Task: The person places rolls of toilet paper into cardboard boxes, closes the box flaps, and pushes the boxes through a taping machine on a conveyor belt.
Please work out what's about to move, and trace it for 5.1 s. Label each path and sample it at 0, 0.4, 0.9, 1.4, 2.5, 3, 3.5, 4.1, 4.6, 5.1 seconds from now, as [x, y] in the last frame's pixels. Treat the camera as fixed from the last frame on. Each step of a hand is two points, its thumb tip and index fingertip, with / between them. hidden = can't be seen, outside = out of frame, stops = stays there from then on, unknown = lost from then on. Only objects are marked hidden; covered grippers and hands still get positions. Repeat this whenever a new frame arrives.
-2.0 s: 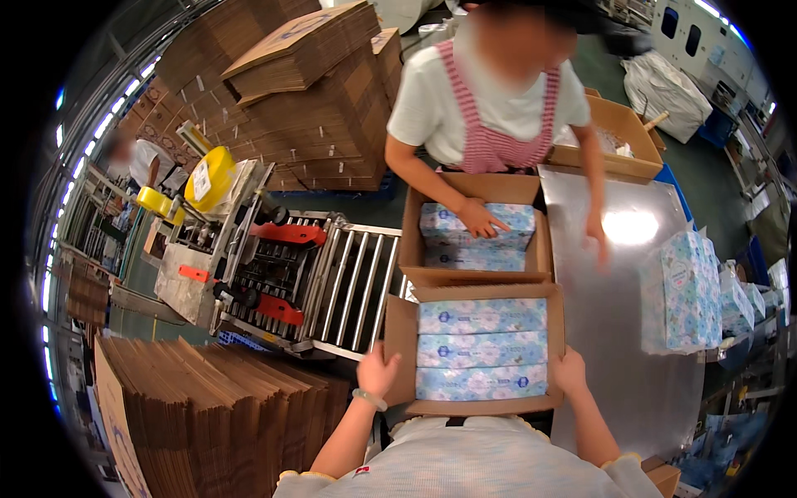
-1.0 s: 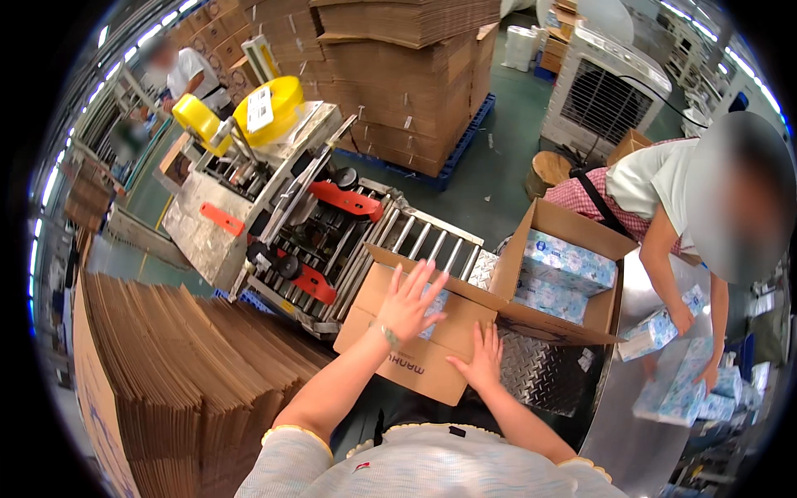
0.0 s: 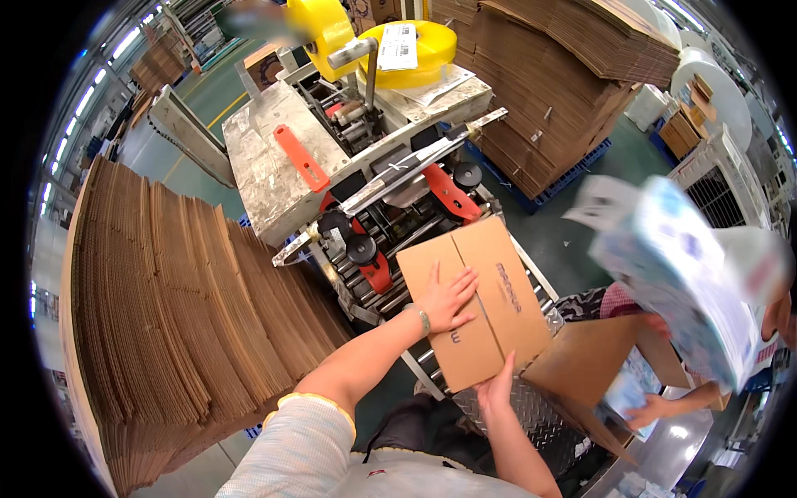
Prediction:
brown cardboard box: [473, 303] [435, 241] [416, 265] [416, 265] hidden hidden hidden hidden hidden hidden
brown cardboard box: [75, 324] [75, 324] [75, 324] [73, 383] [525, 474] outside [567, 477] [569, 482] [522, 430] [561, 468]
left hand: [471, 316]/[472, 281] [446, 257]/[440, 224] [223, 388]/[213, 375] [104, 434]/[96, 430] [524, 433]/[483, 393] [490, 483]/[507, 437] [529, 494]/[562, 461] [542, 484]/[575, 454] [475, 408]/[474, 386] [529, 443]/[542, 415]
right hand: [508, 352]/[495, 346] [487, 272]/[506, 275] [454, 423]/[454, 424] [517, 407]/[514, 406] outside outside outside/[582, 483] [589, 484]/[594, 469] [550, 467]/[538, 451] [555, 490]/[572, 478]

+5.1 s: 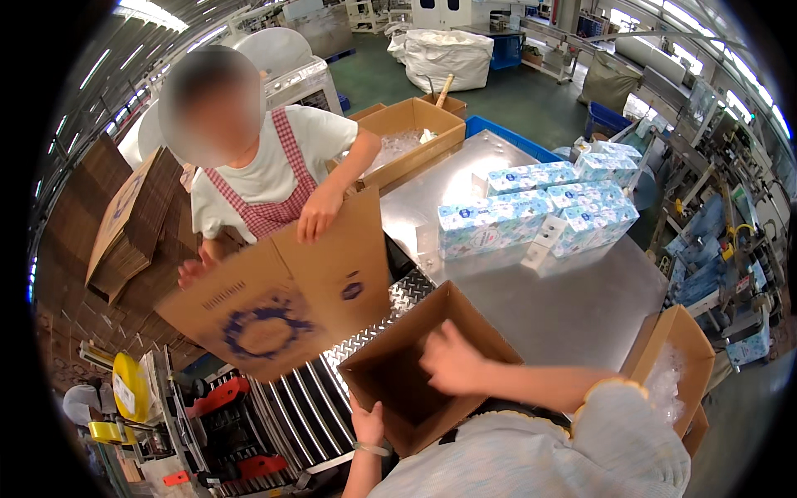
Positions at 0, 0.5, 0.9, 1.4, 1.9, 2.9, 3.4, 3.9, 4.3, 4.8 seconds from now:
blue floral tissue pack: [494, 224] [494, 224] [500, 216] [497, 227] [350, 364] [457, 347] [457, 347] [457, 347] [457, 347] hidden
blue floral tissue pack: [592, 227] [592, 227] [595, 235] [601, 310] [538, 247] [457, 385] [457, 385] [457, 385] [457, 385] hidden
blue floral tissue pack: [529, 177] [529, 177] [529, 177] [529, 177] [529, 177] [529, 177] [509, 170] [510, 225] [437, 271] [422, 370]
blue floral tissue pack: [583, 194] [583, 194] [583, 194] [583, 194] [583, 194] [583, 194] [592, 225] [590, 279] [570, 294] [476, 393]
left hand: [377, 401]/[354, 385] [352, 389]/[336, 369] [492, 238]/[494, 206] [481, 246]/[486, 208] [406, 400]/[381, 372] [432, 345]/[430, 340] [485, 194]/[478, 166] [484, 245]/[495, 221] [446, 341]/[412, 305] [460, 420]/[446, 392]
right hand: [437, 380]/[433, 359] [526, 275]/[533, 257] [586, 222]/[595, 221] [576, 314]/[588, 278] [549, 284]/[586, 236] [496, 268]/[491, 254] [587, 243]/[594, 208] [583, 306]/[598, 267] [599, 286]/[590, 285] [461, 367]/[424, 363]

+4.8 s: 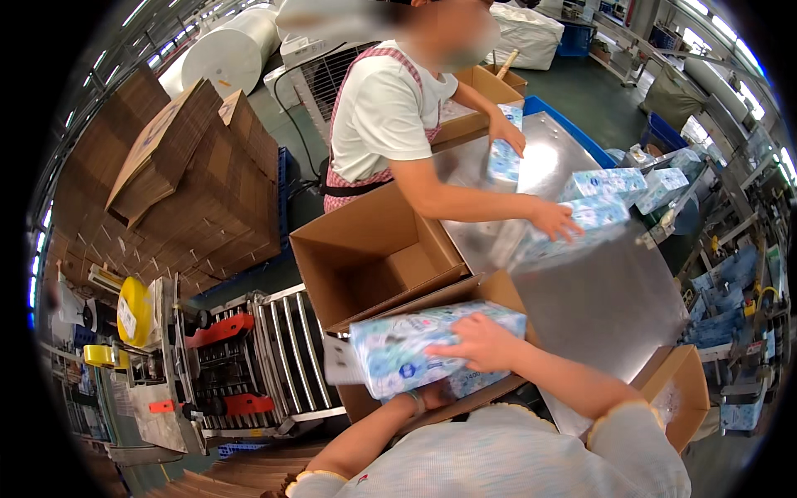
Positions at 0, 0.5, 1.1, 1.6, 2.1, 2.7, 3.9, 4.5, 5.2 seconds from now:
blue floral tissue pack: [430, 346] [452, 376] stops
blue floral tissue pack: [477, 378] [428, 328] [432, 320] [432, 320] [432, 320] [432, 320] [432, 320] hidden hidden
small clear plastic piece: hidden hidden hidden hidden [646, 431] [509, 336] [466, 320] hidden hidden
left hand: [454, 402]/[448, 371] [435, 372]/[426, 337] [413, 355]/[416, 326] [408, 359]/[404, 350] [425, 352]/[428, 344] [503, 339]/[497, 316] [462, 325]/[463, 315] [531, 280]/[538, 271] [615, 226]/[633, 206]
right hand: [470, 351]/[434, 340] [448, 352]/[438, 342] [607, 439]/[618, 452] [626, 440]/[626, 444] [645, 438]/[642, 437] [516, 338]/[515, 342] [556, 329]/[556, 301] [578, 366]/[576, 359] [628, 211]/[636, 192]

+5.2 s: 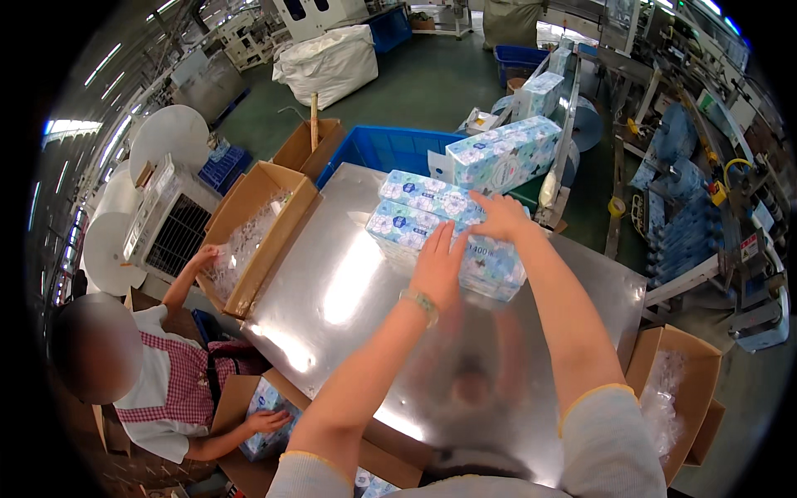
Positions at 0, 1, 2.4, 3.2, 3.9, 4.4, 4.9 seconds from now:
blue floral tissue pack: [442, 249] [242, 438] outside stops
blue floral tissue pack: [448, 199] [491, 370] [304, 488] [323, 472] stops
left hand: [457, 278]/[464, 240] [291, 491]/[263, 460] outside [341, 487]/[315, 477] outside/[329, 489] [356, 494]/[334, 478] [350, 473]/[332, 464]
right hand: [472, 233]/[475, 194] [490, 353]/[514, 304] [339, 476]/[298, 471] [349, 478]/[331, 457] [347, 480]/[329, 475] [353, 441]/[345, 434] [334, 449]/[334, 445]

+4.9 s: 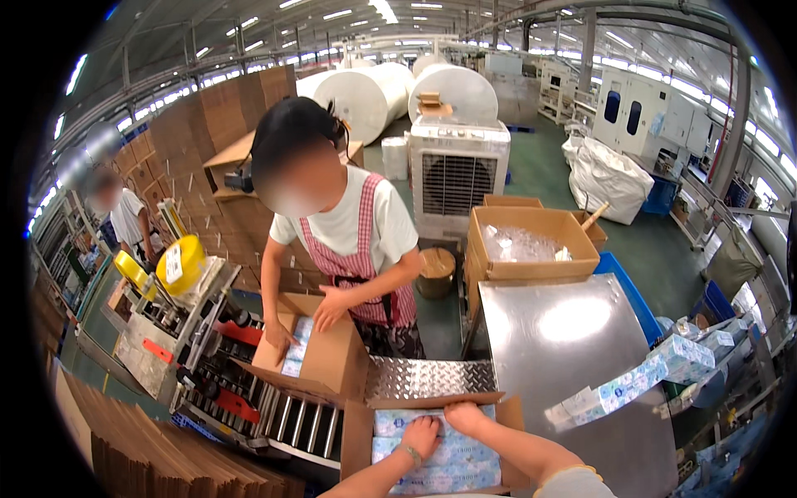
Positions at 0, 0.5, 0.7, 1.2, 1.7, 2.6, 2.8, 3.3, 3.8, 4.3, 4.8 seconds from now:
blue floral tissue pack: [436, 421] [431, 421] [438, 425] [443, 412] [443, 438] [431, 417] [478, 415] [654, 253] hidden hidden hidden
blue floral tissue pack: [616, 392] [616, 392] [616, 392] [616, 392] [616, 392] [616, 392] [616, 392] [616, 392] [607, 408] [583, 412] [439, 407]
left hand: [439, 440]/[436, 422] [430, 445]/[430, 444] [422, 451]/[426, 444] [418, 442]/[427, 435] [405, 463]/[409, 456] [435, 459]/[443, 455] [440, 435]/[449, 426] [423, 484]/[418, 468] [417, 494]/[419, 484] [432, 454]/[428, 433] [420, 453]/[417, 430]
right hand: [451, 415]/[453, 413] [460, 411]/[460, 410] [468, 403]/[471, 404] [463, 390]/[482, 395] [467, 450]/[484, 457] [494, 397]/[504, 401] [531, 386]/[530, 396] [669, 267]/[664, 266] [578, 409]/[587, 406] [569, 421]/[587, 383] [456, 430]/[436, 414]

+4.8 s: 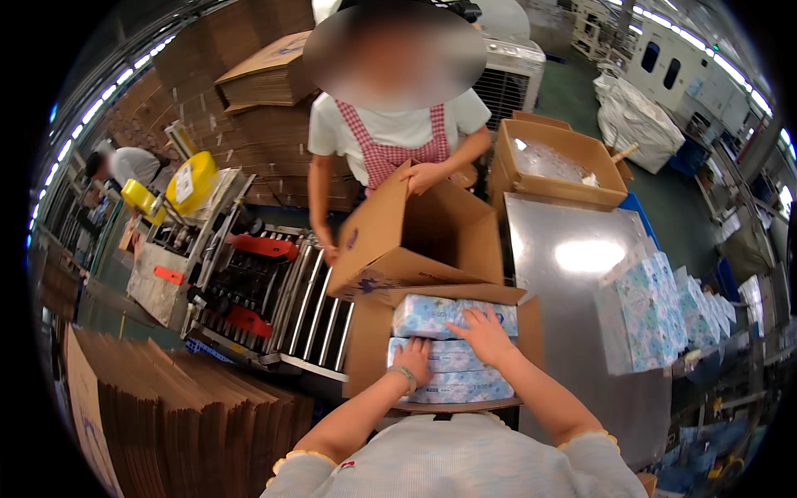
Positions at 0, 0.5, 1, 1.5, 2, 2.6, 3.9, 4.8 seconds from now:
brown cardboard box: [442, 352] [442, 352] [428, 353] [308, 334] [306, 323] [303, 312] [193, 297] [193, 297]
blue floral tissue pack: [455, 317] [449, 326] [435, 323] [435, 323] hidden hidden hidden hidden
left hand: [430, 368]/[428, 342] [418, 357]/[408, 335] [363, 361]/[357, 355] [301, 404]/[312, 365] [319, 329]/[309, 288] [326, 339]/[313, 313] [124, 393]/[112, 374] [111, 422]/[104, 404]
right hand: [468, 345]/[450, 326] [484, 347]/[483, 331] [515, 360]/[517, 353] [341, 352]/[366, 317] [356, 359]/[374, 322] [377, 329]/[398, 324] [364, 381]/[366, 384] [431, 356]/[431, 358]

